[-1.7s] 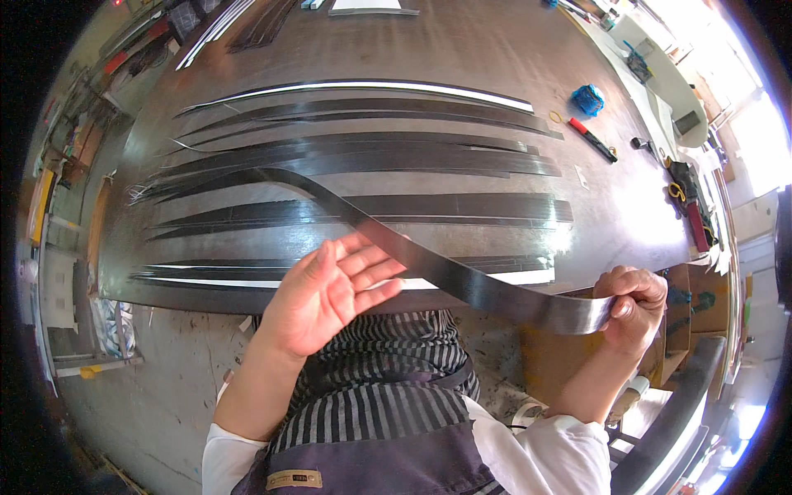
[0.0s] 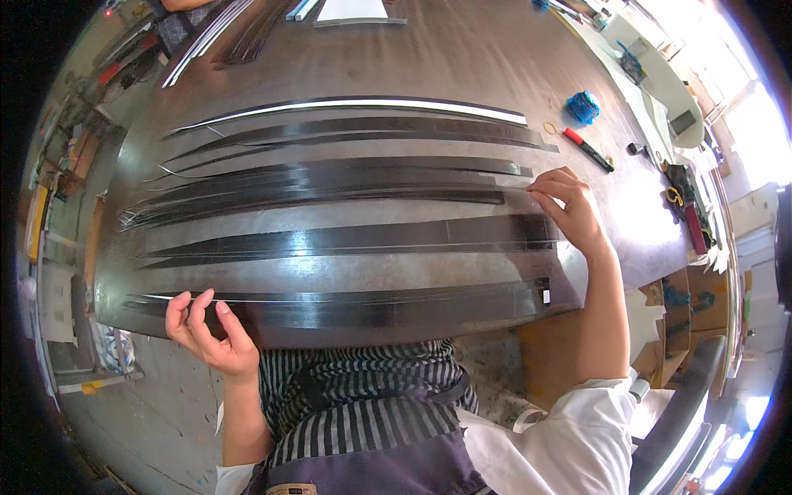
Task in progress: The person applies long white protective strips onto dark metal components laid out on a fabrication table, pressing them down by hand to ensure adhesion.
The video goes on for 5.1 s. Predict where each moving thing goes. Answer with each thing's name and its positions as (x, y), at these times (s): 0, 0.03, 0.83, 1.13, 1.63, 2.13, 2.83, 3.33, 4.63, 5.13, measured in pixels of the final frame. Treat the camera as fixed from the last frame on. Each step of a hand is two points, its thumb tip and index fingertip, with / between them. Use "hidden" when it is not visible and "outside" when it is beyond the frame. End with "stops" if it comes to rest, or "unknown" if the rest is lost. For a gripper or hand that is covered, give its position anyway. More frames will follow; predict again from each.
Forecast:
narrow white-backed strip: (346, 188) (347, 187) (332, 209) (331, 198) (288, 261) (350, 310) (366, 316) (367, 317) (290, 316) (242, 313)
left hand: (216, 303)/(206, 290) (216, 304)/(206, 291) (217, 302)/(211, 291) (217, 304)/(211, 294) (345, 362)/(357, 258) (221, 296)/(238, 285) (249, 313)/(246, 315) (254, 314)/(250, 317) (274, 318)/(264, 313) (222, 311)/(217, 307)
right hand: (537, 201)/(534, 188) (537, 203)/(533, 190) (500, 198)/(511, 189) (519, 209)/(519, 197) (530, 357)/(520, 346) (574, 301)/(568, 289) (539, 301)/(548, 296) (542, 300)/(549, 295) (544, 293)/(550, 283) (349, 334)/(332, 316)

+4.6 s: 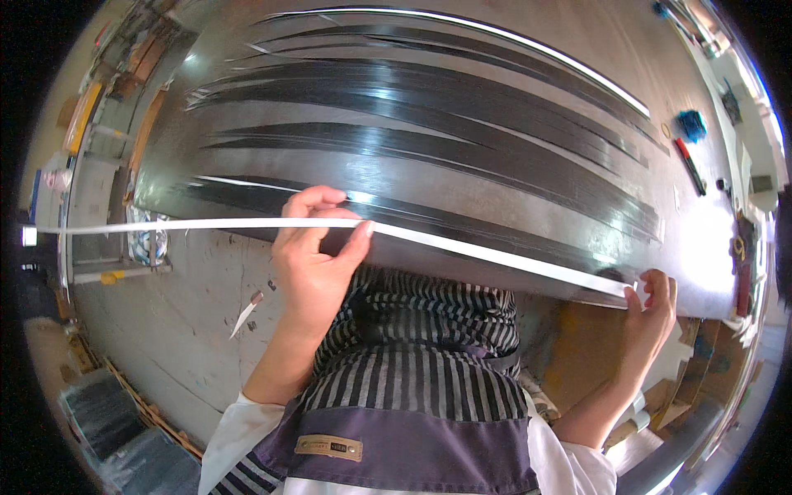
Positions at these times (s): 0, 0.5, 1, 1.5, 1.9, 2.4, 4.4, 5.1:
narrow white-backed strip: (384, 229) (325, 213) (307, 215) (304, 216) (311, 216) (361, 223) (544, 267) (544, 267)
wide dark tapered strip: hidden hidden hidden hidden hidden hidden (496, 147) (396, 130)
left hand: (362, 227)/(354, 218) (299, 205)/(294, 200) (232, 200)/(227, 200) (235, 203)/(220, 195) (205, 194)/(176, 180) (322, 204)/(306, 199) (495, 212)/(522, 217) (284, 99)/(302, 75)
right hand: (629, 286)/(639, 278) (445, 265)/(436, 240) (467, 267)/(457, 246) (467, 267)/(455, 245) (469, 268)/(457, 246) (456, 262)/(448, 244) (684, 232)/(681, 232) (669, 247)/(662, 251)

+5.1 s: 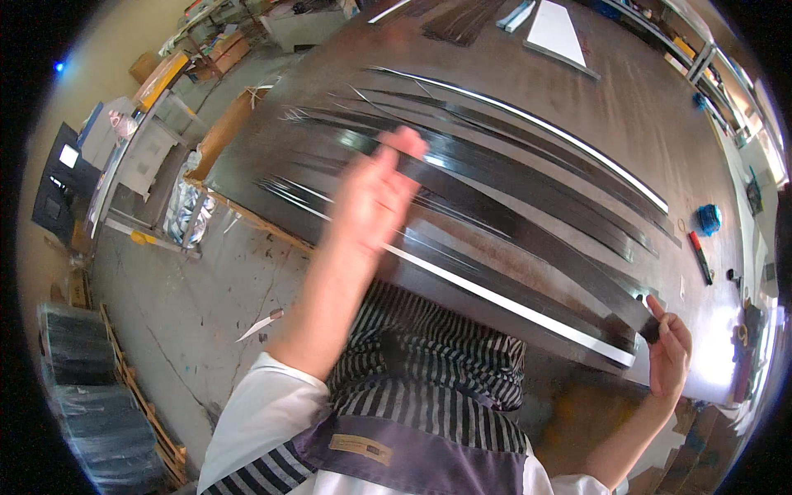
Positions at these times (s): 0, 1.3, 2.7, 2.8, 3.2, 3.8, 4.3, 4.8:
wide dark tapered strip: (464, 198) (485, 297) stops
narrow white-backed strip: hidden (499, 193) (532, 244) (516, 270) (486, 298) (399, 301) (427, 302) (472, 312)
narrow curled white-backed strip: hidden hidden (416, 264) (414, 264) (417, 267) (450, 171) stops
left hand: (383, 149)/(399, 134) (411, 245)/(407, 219) (455, 244)/(472, 198) (451, 235)/(471, 195) (367, 229)/(382, 227) (338, 245)/(351, 229) (343, 246)/(356, 230) (335, 246)/(351, 232)
right hand: (667, 321)/(661, 325) (638, 267)/(639, 264) (629, 382)/(628, 363) (625, 400)/(627, 376) (621, 379)/(630, 356) (640, 319)/(653, 295) (562, 381)/(568, 355) (603, 378)/(609, 364)

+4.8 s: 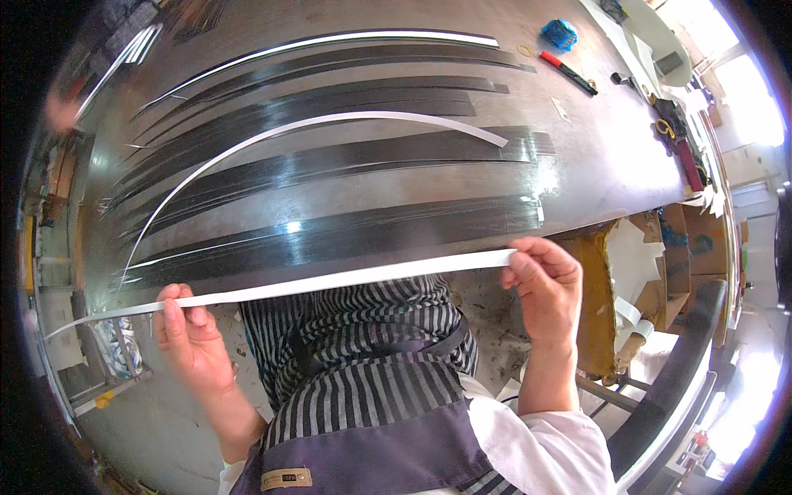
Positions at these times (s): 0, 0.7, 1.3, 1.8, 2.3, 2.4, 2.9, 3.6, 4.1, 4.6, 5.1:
narrow white-backed strip: (297, 286) (338, 255) (338, 262) (289, 266) (272, 264) (277, 263) (279, 258) (242, 255) (240, 256) (243, 256) (252, 245)
left hand: (166, 305)/(171, 283) (211, 273)/(209, 272) (218, 275)/(214, 276) (233, 271)/(224, 267) (239, 272)/(231, 267) (239, 271)/(230, 266) (246, 268)/(235, 264) (149, 288)/(146, 289) (153, 288)/(146, 290) (135, 290)/(122, 278) (181, 302)/(182, 294)
right hand: (515, 258)/(514, 239) (540, 218)/(545, 214) (538, 218)/(545, 217) (546, 218)/(552, 212) (549, 215)/(554, 214) (549, 216)/(555, 216) (430, 226)/(418, 203) (325, 270)/(306, 254) (328, 268)/(308, 252) (332, 267)/(310, 252) (316, 264)/(299, 248)

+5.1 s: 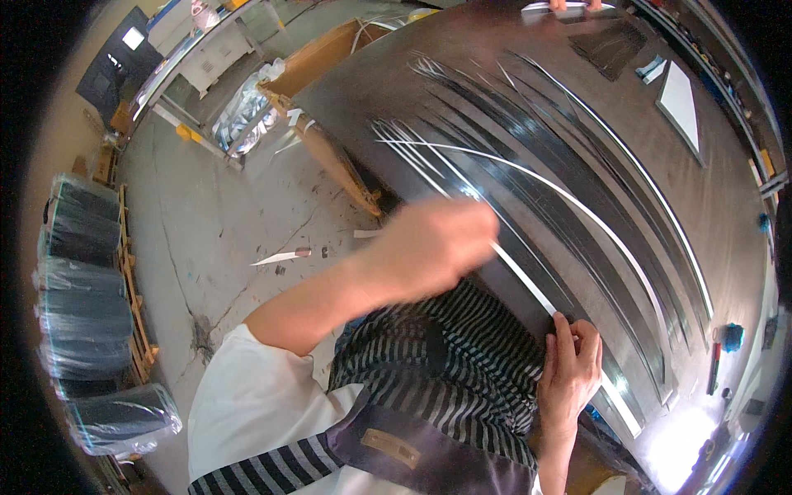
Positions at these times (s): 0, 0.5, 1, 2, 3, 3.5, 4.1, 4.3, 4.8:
wide dark tapered strip: (501, 264) (501, 264) (501, 264) (533, 308) (543, 311) stops
narrow white-backed strip: (502, 254) (524, 278) (524, 278) (569, 314) (603, 315) stops
narrow curled white-backed strip: (538, 177) (538, 177) (538, 177) (538, 177) (595, 238) (627, 263) hidden hidden hidden
wide dark tapered strip: hidden hidden hidden hidden (589, 277) (590, 280) (581, 328) (571, 297) (507, 308)
left hand: (456, 239)/(471, 240) (475, 432)/(477, 429) (450, 441)/(462, 440) (510, 243)/(538, 231) (500, 81)/(545, 86) (518, 187)/(551, 180) (598, 310)/(611, 303) (518, 175)/(544, 169) (432, 189)/(378, 134)
right hand: (555, 337)/(561, 318) (415, 423)/(413, 397) (417, 430)/(424, 405) (618, 399)/(635, 384) (682, 379)/(689, 363) (652, 392)/(665, 380) (664, 438)/(675, 425) (656, 437)/(666, 426) (622, 426)/(634, 416)

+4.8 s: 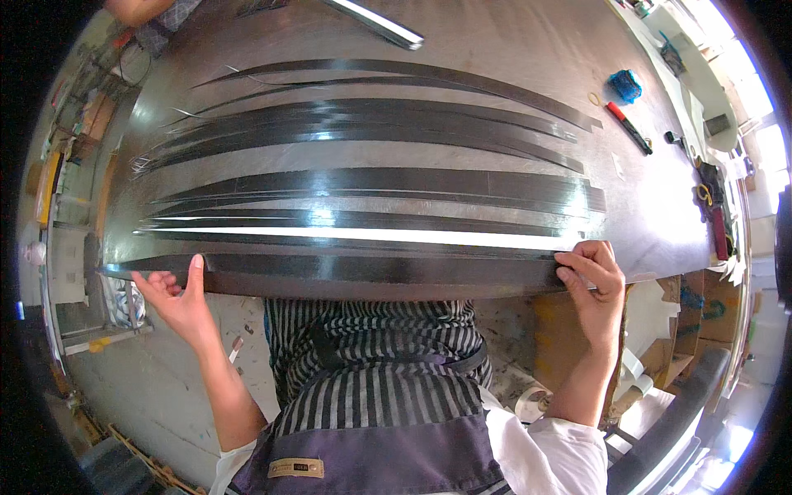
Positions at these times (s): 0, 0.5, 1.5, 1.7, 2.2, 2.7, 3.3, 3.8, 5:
wide dark tapered strip: (346, 269) (362, 259) (375, 251) stops
narrow white-backed strip: hidden hidden (346, 274) (343, 265) (387, 262) (391, 263) (384, 262) (297, 256) (274, 261)
left hand: (192, 256)/(139, 259) (251, 258)/(249, 251) (397, 343)/(399, 231) (260, 256)/(280, 228) (235, 261)/(239, 256) (255, 258)/(253, 259) (256, 259)/(254, 257) (272, 257)/(267, 252) (287, 265)/(272, 256)
right hand: (560, 275)/(562, 257) (546, 268)/(547, 254) (576, 340)/(577, 305) (613, 320)/(600, 306) (581, 264)/(581, 255) (567, 264)/(578, 260) (565, 262)/(577, 258) (576, 259)/(586, 260) (349, 293)/(334, 269)

